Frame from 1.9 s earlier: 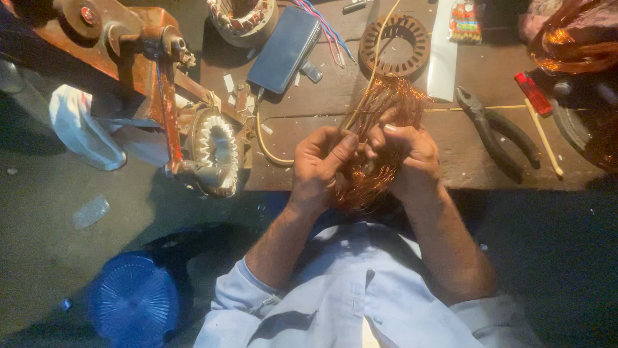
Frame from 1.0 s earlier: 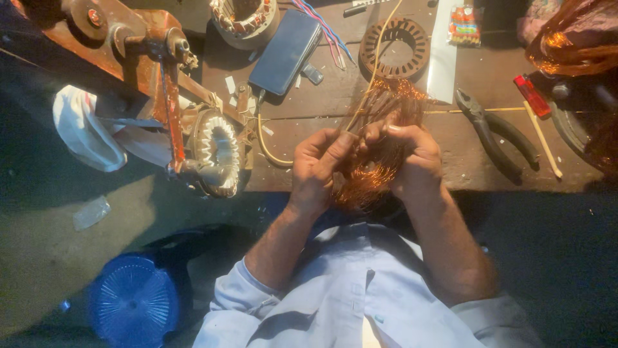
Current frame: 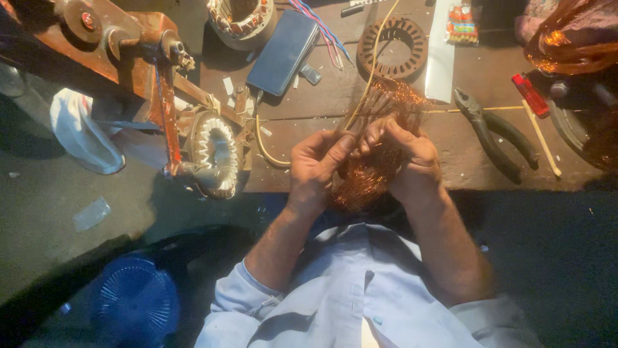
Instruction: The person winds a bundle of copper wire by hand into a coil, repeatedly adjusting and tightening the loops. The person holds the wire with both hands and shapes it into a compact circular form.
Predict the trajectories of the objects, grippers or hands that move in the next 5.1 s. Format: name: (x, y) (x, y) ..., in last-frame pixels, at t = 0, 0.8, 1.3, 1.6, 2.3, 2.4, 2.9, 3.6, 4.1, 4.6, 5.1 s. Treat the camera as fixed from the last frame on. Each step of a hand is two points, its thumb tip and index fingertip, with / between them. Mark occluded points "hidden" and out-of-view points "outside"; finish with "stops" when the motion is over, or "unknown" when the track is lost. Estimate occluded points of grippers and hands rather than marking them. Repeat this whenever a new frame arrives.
left hand: (346, 142)/(353, 139) (342, 140)/(349, 136) (342, 138)/(348, 138) (340, 136)/(347, 135) (338, 139)/(343, 133) (336, 138)/(341, 133) (332, 132)/(338, 129) (328, 137)/(333, 133) (331, 147)/(336, 142) (333, 146)/(340, 146) (342, 155)/(350, 156)
right hand: (395, 122)/(380, 137) (397, 127)/(395, 130) (391, 118)/(385, 127) (417, 112)/(400, 138) (380, 137)/(374, 133) (377, 137)/(374, 138) (388, 135)/(391, 126) (386, 139)/(390, 138) (388, 124)/(383, 143) (407, 129)/(390, 147) (391, 133)/(379, 138)

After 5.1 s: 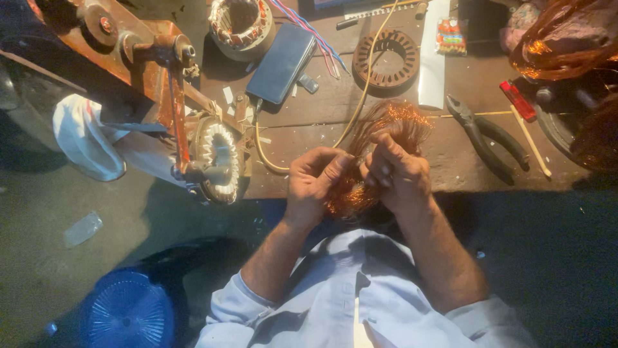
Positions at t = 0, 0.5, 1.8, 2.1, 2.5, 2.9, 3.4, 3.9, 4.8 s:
left hand: (341, 160)/(348, 161) (346, 159)/(353, 158) (351, 163)/(358, 164) (339, 155)/(348, 158) (332, 150)/(342, 155) (338, 155)/(346, 159) (357, 148)/(353, 134) (332, 120)/(342, 122) (359, 156)/(369, 159)
right hand: (388, 138)/(376, 143) (389, 136)/(377, 140) (378, 141)/(370, 139) (376, 143)/(374, 143) (383, 147)/(371, 145) (386, 135)/(376, 153) (376, 143)/(377, 154) (422, 132)/(404, 139) (385, 143)/(378, 142)

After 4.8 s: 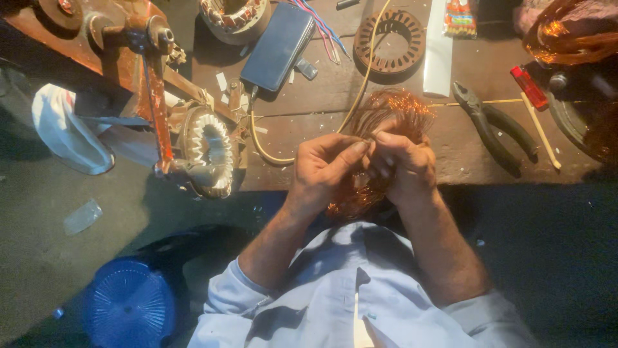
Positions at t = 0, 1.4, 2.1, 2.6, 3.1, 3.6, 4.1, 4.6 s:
left hand: (359, 147)/(369, 150) (344, 138)/(350, 136) (337, 134)/(342, 129) (343, 136)/(349, 132) (348, 139)/(352, 136) (348, 144)/(355, 143) (346, 144)/(354, 140) (353, 151)/(359, 150)
right hand: (387, 133)/(379, 132) (370, 141)/(368, 134) (380, 144)/(368, 136) (391, 139)/(375, 145) (376, 129)/(367, 126) (377, 135)/(366, 130) (395, 123)/(382, 118) (373, 137)/(372, 134)

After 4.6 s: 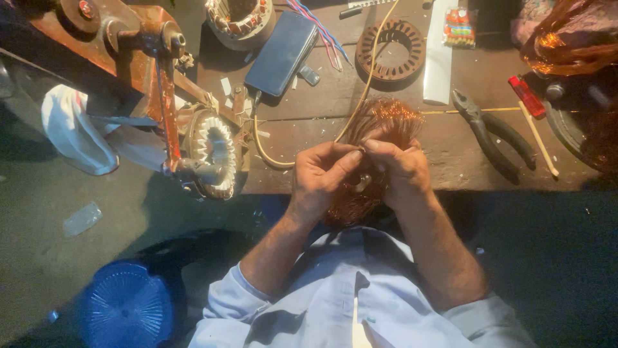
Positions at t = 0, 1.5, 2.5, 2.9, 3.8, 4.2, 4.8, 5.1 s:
coil of copper wire: (372, 161) (373, 163) (371, 164) (371, 164) (371, 166) (370, 165) (375, 157) (394, 126)
left hand: (354, 156)/(360, 156) (362, 159)/(366, 166) (358, 160)/(365, 166) (353, 156)/(362, 162) (353, 159)/(363, 166) (358, 165)/(364, 171) (366, 169)/(359, 143) (372, 188)/(372, 147)
right hand: (374, 143)/(373, 140) (374, 145)/(370, 141) (373, 150)/(370, 141) (380, 150)/(370, 145) (381, 145)/(370, 141) (372, 144)/(368, 138) (384, 123)/(371, 126) (416, 91)/(393, 81)

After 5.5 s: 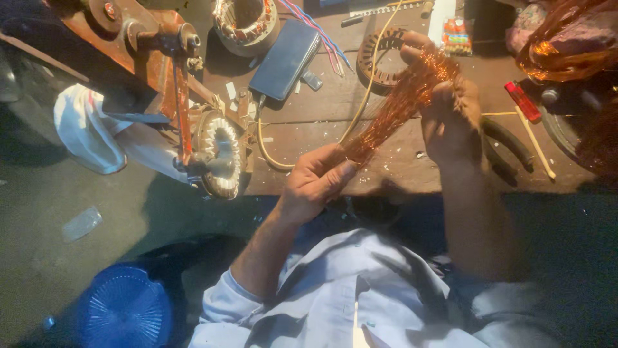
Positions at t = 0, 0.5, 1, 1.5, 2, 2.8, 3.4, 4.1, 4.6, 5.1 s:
coil of copper wire: (394, 114) (387, 133) (384, 142) (363, 158) (357, 129) (334, 123) (354, 132) (354, 155) (366, 173) (371, 173)
left hand: (348, 166)/(360, 163) (350, 165)/(359, 171) (342, 181)/(352, 178) (302, 169)/(310, 186) (304, 156)/(320, 149) (258, 127)/(299, 138) (274, 125)/(305, 131) (292, 107)/(307, 140) (332, 129)/(346, 156) (325, 128)/(346, 155)
right hand: (451, 91)/(420, 49) (385, 168)/(397, 147) (372, 176)/(336, 156) (418, 144)/(414, 134) (426, 122)/(404, 127) (333, 174)/(334, 132) (379, 171)/(383, 174) (364, 195)/(370, 177) (361, 136)/(353, 115) (376, 149)/(370, 121)

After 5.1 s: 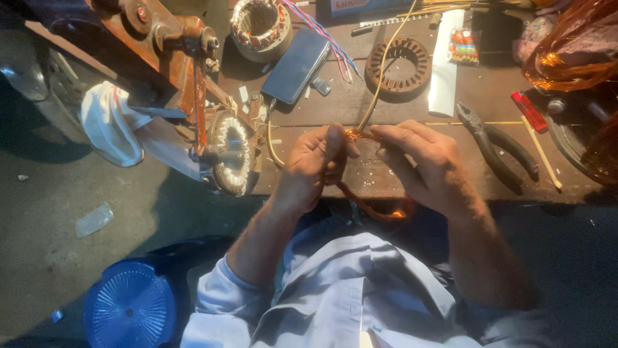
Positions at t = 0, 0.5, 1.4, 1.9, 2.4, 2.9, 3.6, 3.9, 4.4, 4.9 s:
coil of copper wire: (375, 175) (368, 171) (391, 180) (373, 149) (375, 149) (380, 188) (369, 155) (375, 163) (371, 156) (376, 184)
left hand: (331, 129)/(351, 157) (342, 134)/(349, 158) (388, 188)/(381, 184) (337, 122)/(357, 143) (333, 120)/(353, 135) (370, 165)/(370, 172) (333, 125)/(350, 143) (340, 131)/(360, 145) (324, 119)/(347, 141) (353, 144)/(363, 163)
right hand: (381, 152)/(375, 124) (404, 187)/(405, 175) (405, 137)/(383, 126) (406, 165)/(411, 158) (357, 164)/(356, 154) (387, 104)/(391, 96) (356, 162)/(384, 135) (354, 130)/(356, 121) (347, 170)/(361, 152) (384, 106)/(394, 103)

